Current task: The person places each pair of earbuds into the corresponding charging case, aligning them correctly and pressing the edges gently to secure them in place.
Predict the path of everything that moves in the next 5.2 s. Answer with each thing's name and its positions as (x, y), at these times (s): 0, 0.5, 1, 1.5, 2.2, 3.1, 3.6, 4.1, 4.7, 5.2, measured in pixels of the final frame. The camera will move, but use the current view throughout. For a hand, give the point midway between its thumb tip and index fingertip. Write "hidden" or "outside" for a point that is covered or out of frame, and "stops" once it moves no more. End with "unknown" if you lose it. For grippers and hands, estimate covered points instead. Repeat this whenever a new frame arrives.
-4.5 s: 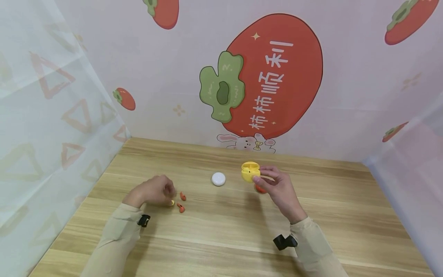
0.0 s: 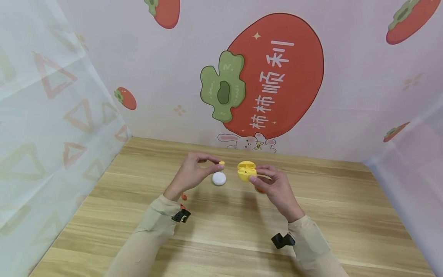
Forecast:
yellow earbud: (221, 163) (233, 160) (244, 164) hidden hidden hidden hidden hidden hidden hidden
left hand: (223, 167) (235, 163) (245, 167) (247, 167) (247, 166) (245, 165) (238, 159) (241, 165) (243, 169) (245, 171)

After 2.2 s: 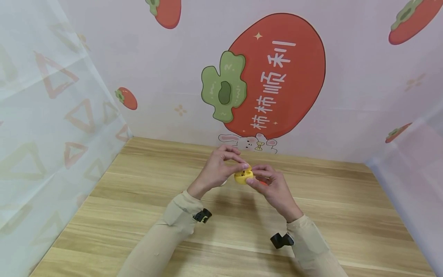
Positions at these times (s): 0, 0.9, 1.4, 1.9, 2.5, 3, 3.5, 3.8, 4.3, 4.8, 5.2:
left hand: (248, 167) (246, 165) (239, 160) (242, 166) (244, 170) (246, 172) (243, 175) (242, 178) (230, 168) (214, 162) (213, 163)
right hand: (246, 178) (246, 178) (247, 177) (247, 177) (248, 178) (251, 175) (247, 177) (243, 180) (241, 179) (236, 182) (237, 183)

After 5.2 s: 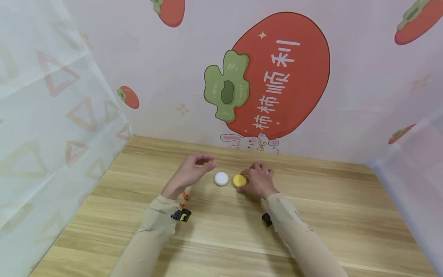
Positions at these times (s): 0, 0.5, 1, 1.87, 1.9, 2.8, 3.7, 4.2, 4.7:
red charging case: hidden hidden (266, 186) (267, 185) (267, 185) (252, 181) (248, 181) (248, 181) (246, 175)
left hand: (215, 163) (218, 163) (224, 164) (242, 172) (243, 172) (248, 179) (245, 182) (245, 184) (243, 176)
right hand: (239, 183) (250, 182) (265, 186) (267, 187) (267, 187) (251, 184) (247, 185) (247, 184) (251, 177)

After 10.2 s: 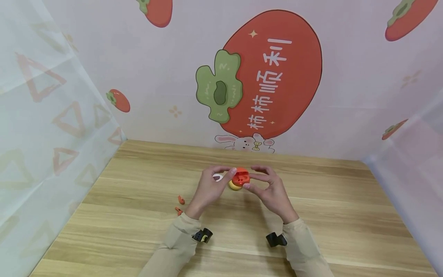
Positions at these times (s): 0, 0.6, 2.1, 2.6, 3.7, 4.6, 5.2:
red earbud: (181, 200) (181, 200) (181, 200) (181, 200) (181, 200) (183, 202) (190, 196)
left hand: (236, 171) (227, 165) (213, 154) (194, 163) (183, 196) (182, 204) (188, 198)

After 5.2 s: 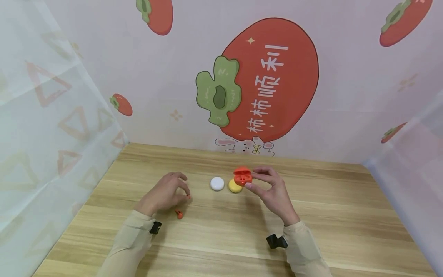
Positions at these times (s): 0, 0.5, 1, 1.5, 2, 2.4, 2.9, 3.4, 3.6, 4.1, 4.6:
red earbud: (190, 198) (209, 179) (223, 168) (228, 166) (230, 167) (234, 169) (237, 171) (238, 173) hidden hidden hidden
left hand: (188, 200) (210, 183) (223, 171) (225, 167) (230, 168) (234, 170) (237, 172) (237, 175) (237, 176) (223, 169) (207, 168)

